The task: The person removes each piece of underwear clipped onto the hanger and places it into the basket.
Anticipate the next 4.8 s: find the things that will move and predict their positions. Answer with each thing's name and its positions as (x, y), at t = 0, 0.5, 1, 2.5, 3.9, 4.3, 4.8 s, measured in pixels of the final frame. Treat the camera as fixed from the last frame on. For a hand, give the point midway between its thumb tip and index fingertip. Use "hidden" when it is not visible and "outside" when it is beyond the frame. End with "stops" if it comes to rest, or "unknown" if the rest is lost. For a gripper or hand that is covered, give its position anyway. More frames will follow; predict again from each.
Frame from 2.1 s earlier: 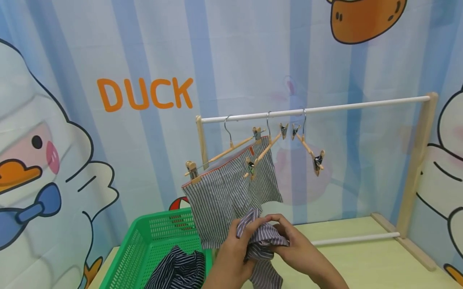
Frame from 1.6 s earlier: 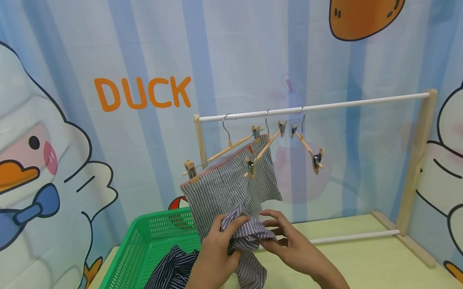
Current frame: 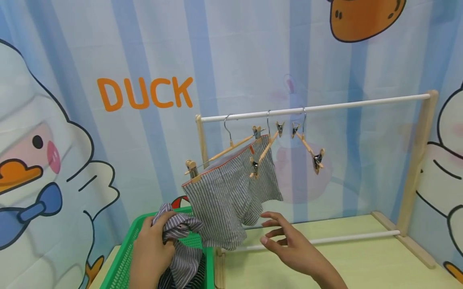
left hand: (176, 220) (168, 220) (167, 222) (184, 204) (191, 166) (196, 162) (201, 163)

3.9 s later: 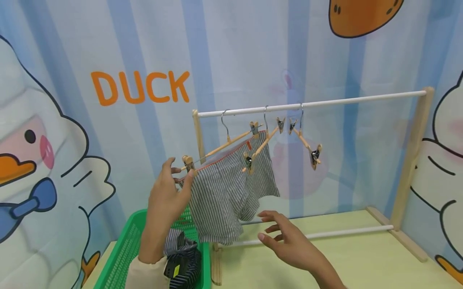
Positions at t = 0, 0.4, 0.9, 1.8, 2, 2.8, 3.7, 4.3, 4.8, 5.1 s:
gray striped boxers with orange trim: (229, 190) (229, 190) (229, 190) (229, 194) (228, 194) (228, 187) (234, 216) (236, 230) stops
wooden clip hanger: (229, 143) (229, 143) (229, 143) (230, 144) (228, 143) (224, 140) (231, 168) (235, 184) stops
left hand: (188, 162) (193, 158) (198, 159) (202, 155) (201, 154) (196, 157) (199, 186) (199, 200) (195, 201) (191, 202)

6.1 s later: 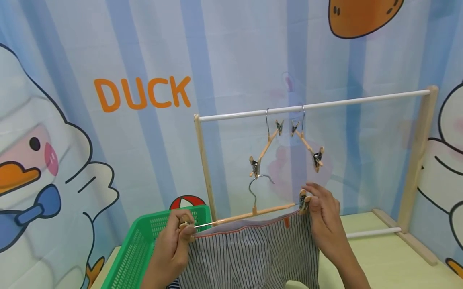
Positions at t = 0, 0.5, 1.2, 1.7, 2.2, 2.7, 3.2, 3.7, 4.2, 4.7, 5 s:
wooden clip hanger: (254, 214) (255, 218) (256, 219) (257, 220) stops
right hand: (300, 188) (297, 196) (299, 197) (301, 196) stops

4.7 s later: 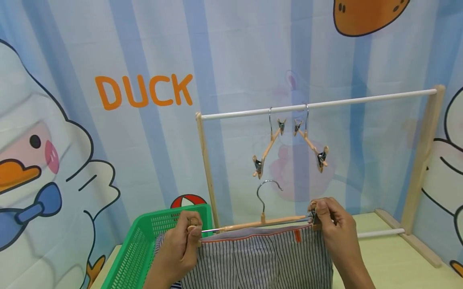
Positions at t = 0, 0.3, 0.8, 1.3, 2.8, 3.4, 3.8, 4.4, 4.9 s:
gray striped boxers with orange trim: (260, 262) (260, 263) (261, 262) (261, 262) (211, 270) (211, 268) (211, 268) (215, 267) (215, 267)
left hand: (204, 220) (204, 219) (206, 220) (206, 220) (208, 216) (205, 213) (203, 213) (208, 210) (209, 209)

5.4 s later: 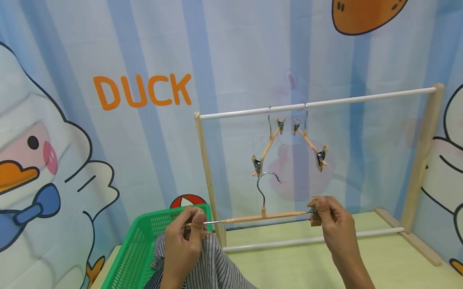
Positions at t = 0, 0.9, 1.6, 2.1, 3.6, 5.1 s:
gray striped boxers with orange trim: (213, 267) (214, 268) (225, 281) stops
wooden clip hanger: (263, 216) (265, 217) (266, 218) (266, 218) (263, 216) (252, 214)

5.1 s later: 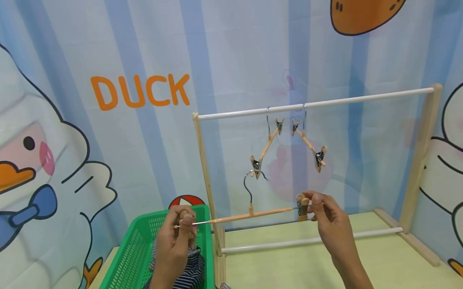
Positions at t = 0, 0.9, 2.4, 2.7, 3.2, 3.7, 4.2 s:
wooden clip hanger: (251, 214) (234, 201) (225, 183) (224, 170) (225, 160) (225, 146) (224, 143)
left hand: (196, 210) (184, 206) (189, 194) (187, 183) (190, 172) (192, 157) (195, 150)
right hand: (303, 190) (310, 188) (301, 194) (297, 195) (295, 196) (292, 196) (291, 196)

